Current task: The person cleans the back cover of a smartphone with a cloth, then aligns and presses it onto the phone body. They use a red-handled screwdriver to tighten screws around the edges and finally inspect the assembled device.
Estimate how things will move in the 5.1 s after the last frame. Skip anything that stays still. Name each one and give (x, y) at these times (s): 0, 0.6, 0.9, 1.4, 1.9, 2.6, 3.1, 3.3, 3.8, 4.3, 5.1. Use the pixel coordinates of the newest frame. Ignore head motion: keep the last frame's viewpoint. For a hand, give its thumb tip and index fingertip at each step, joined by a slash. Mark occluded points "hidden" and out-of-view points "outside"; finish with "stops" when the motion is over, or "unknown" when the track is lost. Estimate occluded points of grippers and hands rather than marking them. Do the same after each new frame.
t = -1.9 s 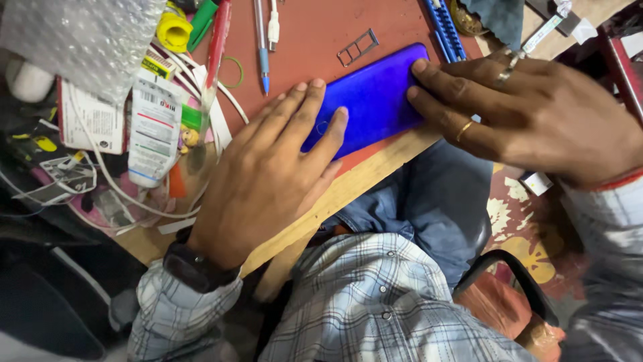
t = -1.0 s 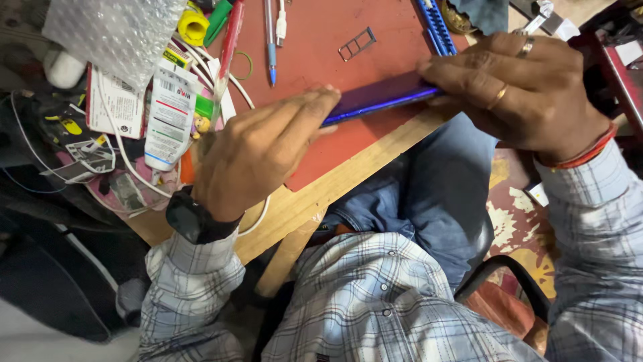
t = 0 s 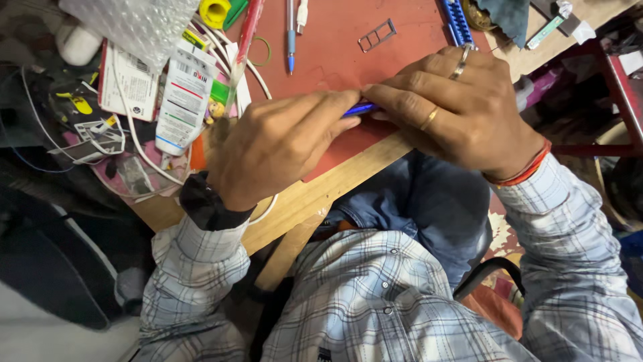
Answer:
blue-purple smartphone: (364, 107) (350, 131) (352, 145) (385, 106) (375, 122) (363, 124) (363, 122) (360, 124) (333, 129) (338, 135) (384, 157)
left hand: (352, 127)/(350, 92) (356, 150)/(350, 103) (360, 157)/(357, 115) (352, 130)/(354, 96) (354, 131)/(374, 97) (338, 135)/(349, 106) (335, 133)/(348, 110) (335, 136)/(343, 112) (306, 142)/(315, 119) (322, 145)/(318, 117) (399, 182)/(410, 152)
right hand: (386, 114)/(375, 87) (392, 126)/(403, 91) (391, 136)/(401, 108) (439, 96)/(458, 70) (393, 119)/(400, 106) (380, 124)/(394, 104) (374, 125)/(389, 101) (368, 138)/(376, 111) (341, 136)/(329, 114) (350, 143)/(351, 117) (430, 183)/(429, 151)

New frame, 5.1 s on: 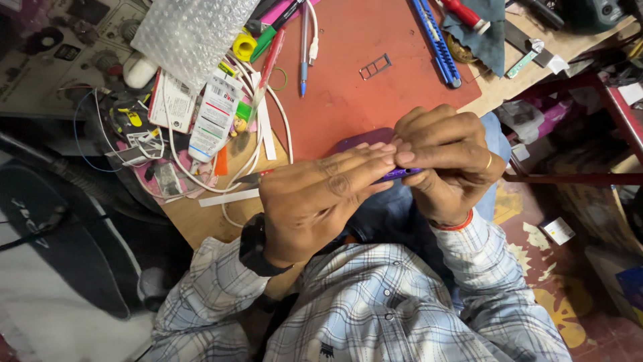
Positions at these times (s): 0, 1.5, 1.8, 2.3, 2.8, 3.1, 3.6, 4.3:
blue-purple smartphone: (370, 159) (328, 144) (329, 143) (334, 145) (332, 143) (332, 151) (333, 145) (384, 148)
left hand: (383, 180)/(387, 152) (308, 145)/(299, 132) (297, 143)/(288, 133) (302, 146)/(292, 136) (290, 146)/(280, 137) (270, 153)/(261, 145) (282, 147)/(271, 134) (364, 162)/(370, 137)
right hand: (408, 181)/(408, 155) (335, 153)/(347, 133) (336, 156)/(348, 127) (334, 156)/(341, 134) (359, 152)/(367, 127) (381, 174)/(397, 153) (377, 160)/(387, 137) (388, 148)/(398, 125)

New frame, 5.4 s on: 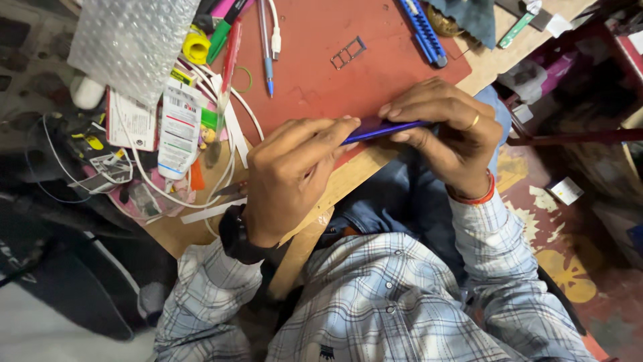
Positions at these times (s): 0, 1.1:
blue-purple smartphone: (374, 131) (343, 129)
left hand: (328, 146)/(349, 117) (309, 150)/(312, 128)

